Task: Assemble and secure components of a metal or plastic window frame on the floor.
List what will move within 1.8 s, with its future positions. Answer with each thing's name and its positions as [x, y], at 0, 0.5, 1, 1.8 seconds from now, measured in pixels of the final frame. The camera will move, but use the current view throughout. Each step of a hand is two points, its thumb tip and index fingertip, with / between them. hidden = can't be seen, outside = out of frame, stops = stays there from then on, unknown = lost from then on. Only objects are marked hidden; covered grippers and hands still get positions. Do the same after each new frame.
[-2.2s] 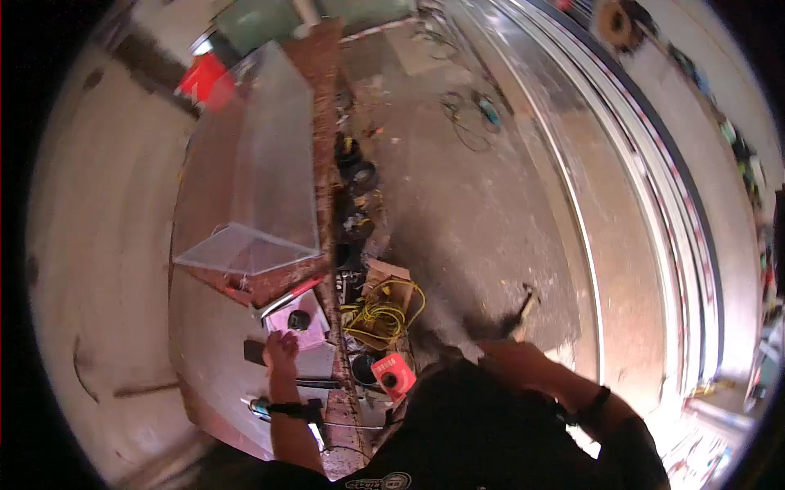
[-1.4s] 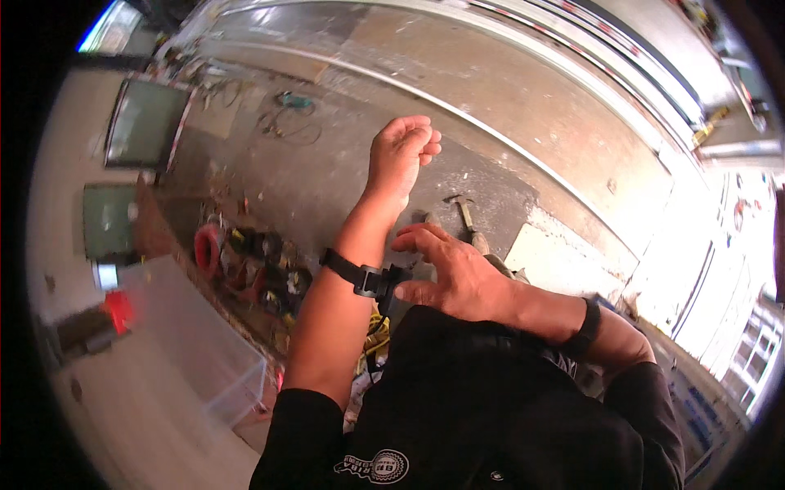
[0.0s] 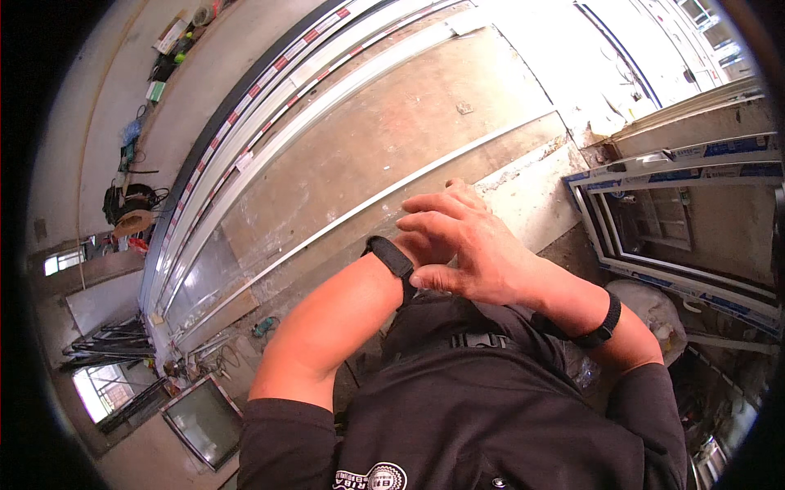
left hand: [444, 261]/[441, 254] [467, 200]/[465, 195] [533, 99]/[530, 95] [584, 18]/[582, 16]
right hand: [427, 280]/[415, 220] [444, 143]/[435, 103] [489, 32]/[496, 22] outside

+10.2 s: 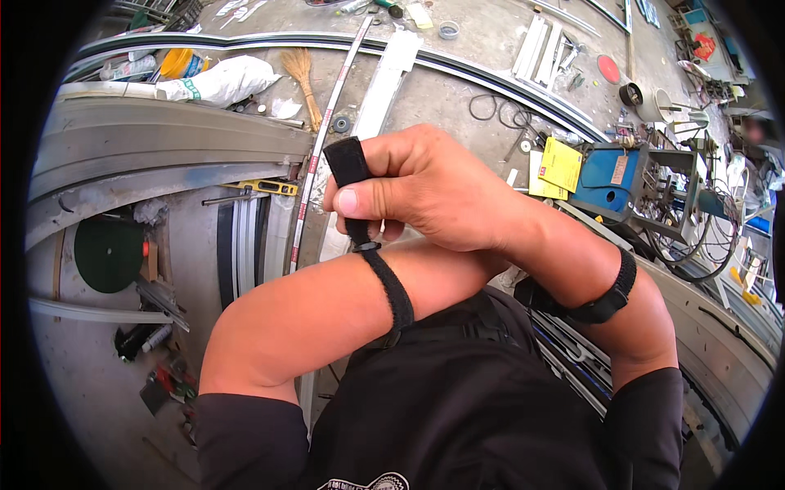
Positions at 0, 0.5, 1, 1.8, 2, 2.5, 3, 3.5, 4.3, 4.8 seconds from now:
right hand: [339, 203]/[337, 211] [349, 230]/[337, 212] [387, 304]/[368, 281] [409, 293]/[383, 265] [406, 296]/[388, 264] [460, 216]/[455, 203] [514, 130]/[503, 137] [503, 111]/[497, 111] outside outside

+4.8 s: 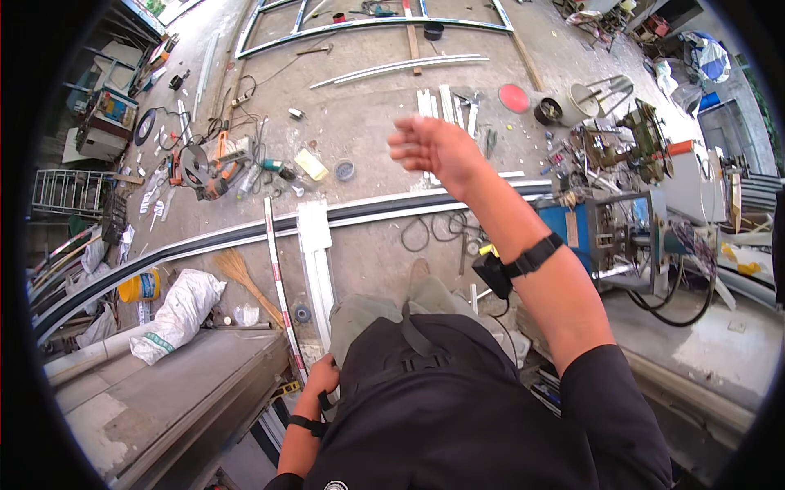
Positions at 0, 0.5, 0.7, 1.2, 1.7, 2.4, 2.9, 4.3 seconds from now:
left hand: [342, 367]/[338, 361] [308, 300]/[306, 296] [292, 275]/[294, 274] [300, 161]/[302, 169] [320, 101]/[314, 106] [291, 87]/[289, 91] [290, 68]/[290, 72] [322, 4]/[321, 7]
right hand: [421, 115]/[402, 125] [479, 247]/[486, 243] [466, 218]/[470, 215] [426, 132]/[430, 132] [441, 107]/[444, 112] [406, 42]/[413, 46] [397, 34]/[398, 38] [394, 0]/[397, 4]

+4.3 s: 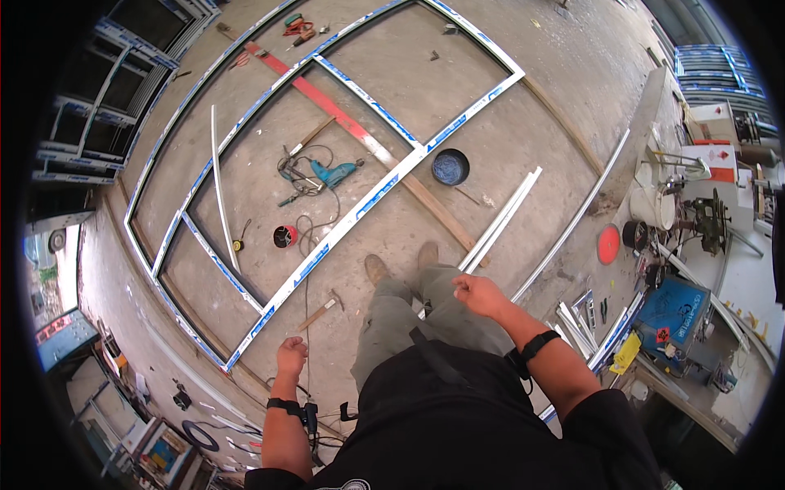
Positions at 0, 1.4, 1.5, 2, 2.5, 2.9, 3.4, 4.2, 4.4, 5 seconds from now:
wooden-handled hammer: [320, 312] [320, 312] [320, 312] [320, 312] [320, 312] [320, 312] [329, 331] [288, 288] [266, 265] [271, 268]
left hand: [309, 345]/[307, 340] [310, 284]/[308, 283] [303, 287]/[301, 286] [333, 274]/[331, 274] [334, 283]/[334, 283] [328, 320]/[331, 320] [323, 321]/[329, 332] [298, 286]/[293, 288] [276, 258]/[273, 264] [279, 259]/[279, 264]
right hand: [461, 294]/[460, 284] [470, 193]/[472, 192] [465, 189]/[467, 187] [466, 184]/[469, 181] [474, 182]/[476, 179] [456, 180]/[459, 170] [471, 176]/[475, 168] [451, 170]/[451, 164] [451, 170]/[451, 163] [393, 176]/[381, 160]

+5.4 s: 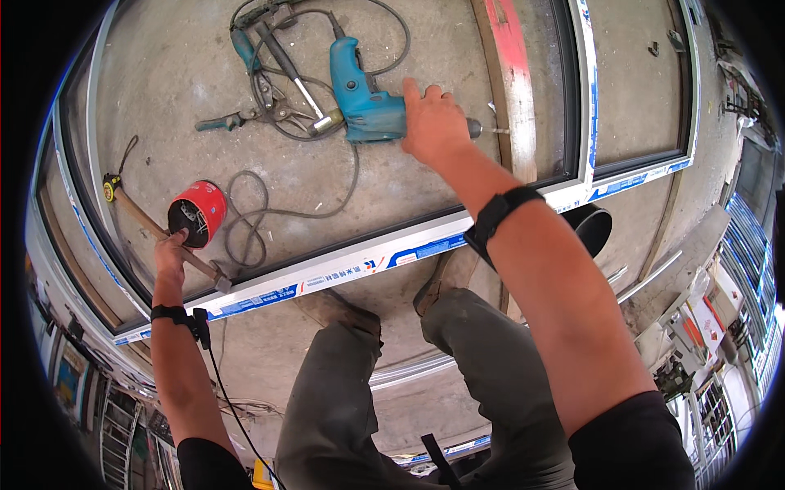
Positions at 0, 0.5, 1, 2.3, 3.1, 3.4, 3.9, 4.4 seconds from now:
wooden-handled hammer: [166, 238] [146, 249] [185, 311] hidden hidden hidden hidden hidden
red can of screws: [196, 214] [205, 249] [282, 340] hidden hidden hidden hidden hidden
teal corded drill: [374, 108] [505, 213] [527, 255] [725, 369] hidden hidden hidden hidden
black round pot: [590, 229] [590, 229] [582, 231] [728, 270] hidden hidden hidden hidden
left hand: [188, 229]/[189, 229] [181, 260]/[179, 235] [234, 336]/[232, 315] unknown
right hand: [418, 138]/[422, 94] [515, 279]/[539, 221] [531, 289]/[546, 258] [696, 383]/[730, 326] unknown

